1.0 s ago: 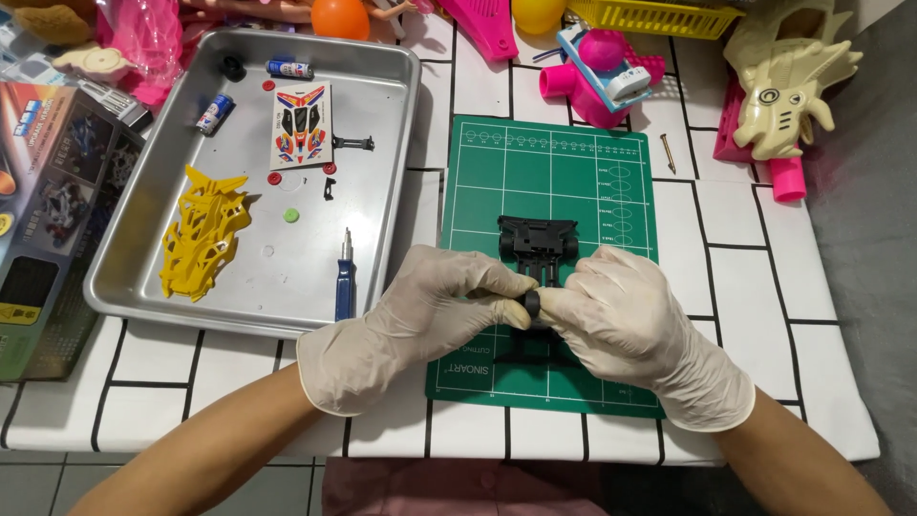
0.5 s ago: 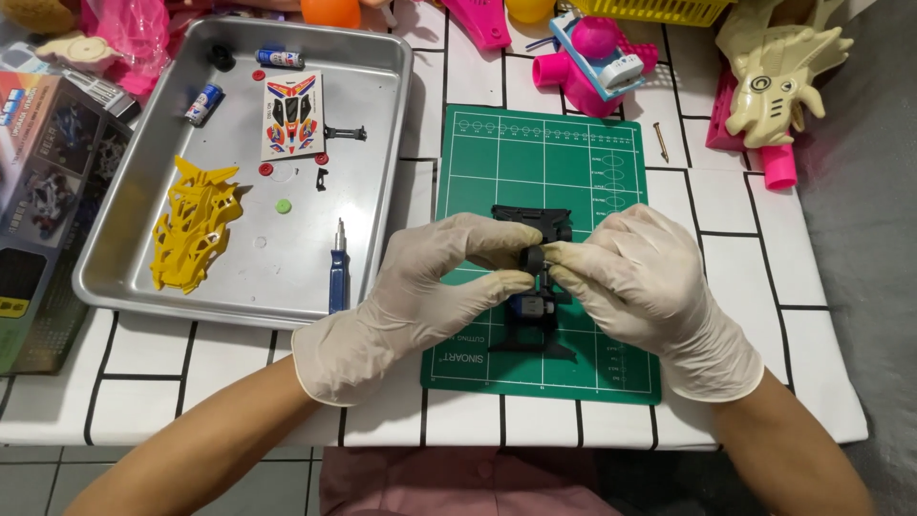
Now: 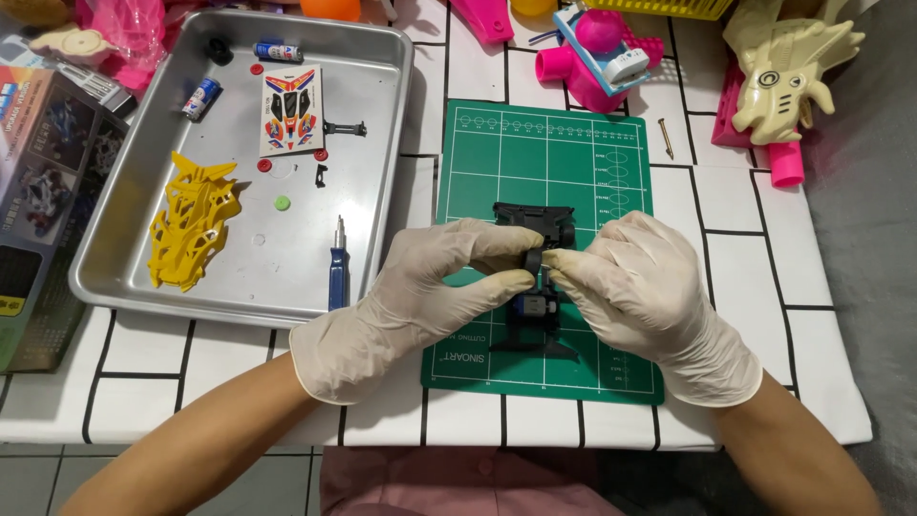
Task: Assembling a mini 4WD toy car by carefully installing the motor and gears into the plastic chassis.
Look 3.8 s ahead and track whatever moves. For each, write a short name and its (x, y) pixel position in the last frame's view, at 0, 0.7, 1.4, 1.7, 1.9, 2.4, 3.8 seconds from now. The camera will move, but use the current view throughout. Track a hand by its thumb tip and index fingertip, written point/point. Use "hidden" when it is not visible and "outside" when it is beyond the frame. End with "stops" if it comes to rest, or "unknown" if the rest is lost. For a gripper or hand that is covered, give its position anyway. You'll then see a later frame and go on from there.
small black wheel: (533, 261) (518, 252) (524, 278) hidden hidden hidden hidden
thin metal axle: (546, 265) (545, 256) hidden hidden hidden (552, 217) (566, 222)
left hand: (534, 276)/(537, 240) (527, 264)/(535, 225) (547, 302)/(543, 237) (548, 293)/(541, 237) (515, 250)/(532, 227) (496, 253)/(509, 243) (263, 197)/(278, 180)
right hand: (555, 254)/(547, 255) (559, 245)/(561, 244) (536, 276)/(540, 264) (542, 268)/(547, 258) (558, 250)/(562, 247) (572, 228)/(571, 216) (591, 229)/(585, 221)

